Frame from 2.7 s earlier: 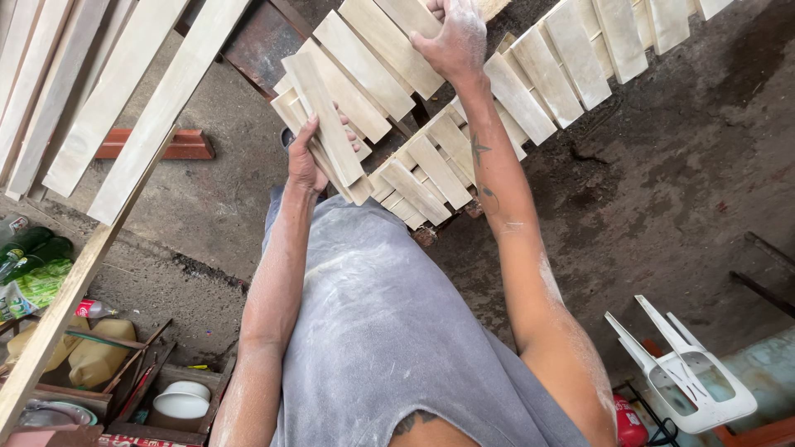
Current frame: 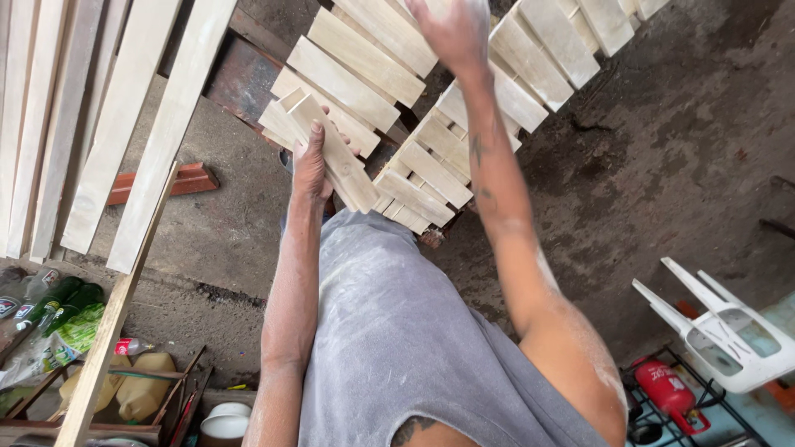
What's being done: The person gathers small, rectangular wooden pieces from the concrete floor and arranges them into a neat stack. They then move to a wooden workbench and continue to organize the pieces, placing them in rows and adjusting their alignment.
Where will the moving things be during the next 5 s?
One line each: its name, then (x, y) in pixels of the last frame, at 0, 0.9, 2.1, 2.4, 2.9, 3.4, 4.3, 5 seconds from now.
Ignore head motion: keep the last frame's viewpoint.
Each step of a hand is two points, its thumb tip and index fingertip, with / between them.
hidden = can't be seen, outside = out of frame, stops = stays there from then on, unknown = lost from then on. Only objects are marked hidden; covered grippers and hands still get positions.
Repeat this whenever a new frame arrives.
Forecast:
small bunch of short pale wooden slats: (333, 151) (299, 126) (312, 143) (311, 140) (307, 141) (307, 144) (299, 143) (332, 56)
left hand: (320, 123)/(327, 111) (251, 98)/(292, 88) (271, 115)/(310, 106) (270, 110)/(308, 102) (267, 111)/(306, 105) (259, 115)/(309, 104) (246, 116)/(300, 99) (289, 54)/(312, 22)

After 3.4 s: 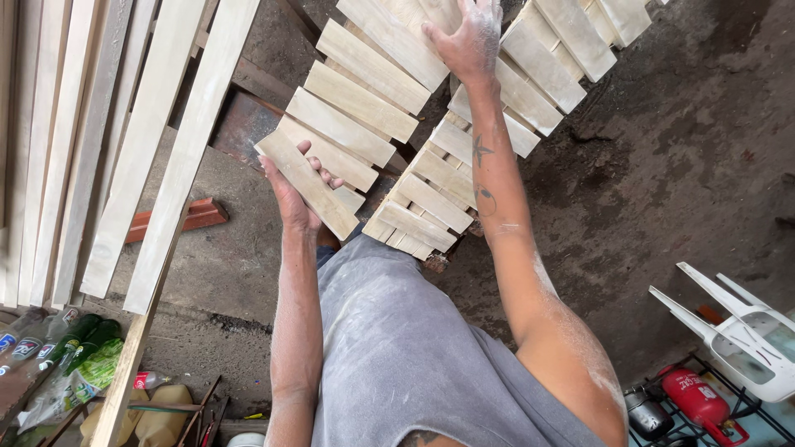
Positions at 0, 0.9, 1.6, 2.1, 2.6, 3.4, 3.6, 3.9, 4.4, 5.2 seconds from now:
small bunch of short pale wooden slats: (307, 185) (300, 185) (324, 107) (338, 98) (348, 96) (323, 98) (317, 104) (318, 117) (289, 136) (279, 155)
short pale wooden slat: (439, 14) (428, 18) (439, 32) stops
left hand: (260, 164)/(308, 146) (248, 165)/(298, 143) (284, 110)/(304, 76) (320, 111)/(326, 94) (333, 102)/(336, 86) (301, 74)/(291, 75) (288, 84)/(273, 75) (326, 124)/(261, 84) (247, 127)/(260, 119) (226, 143)/(232, 128)
right hand: (427, 26)/outside (428, 38)/outside (345, 139)/(345, 92) (365, 108)/(352, 113) (366, 86)/(374, 104) (346, 142)/(354, 92) (343, 148)/(351, 100) (342, 161)/(353, 117) (311, 180)/(324, 137) (340, 208)/(330, 146)

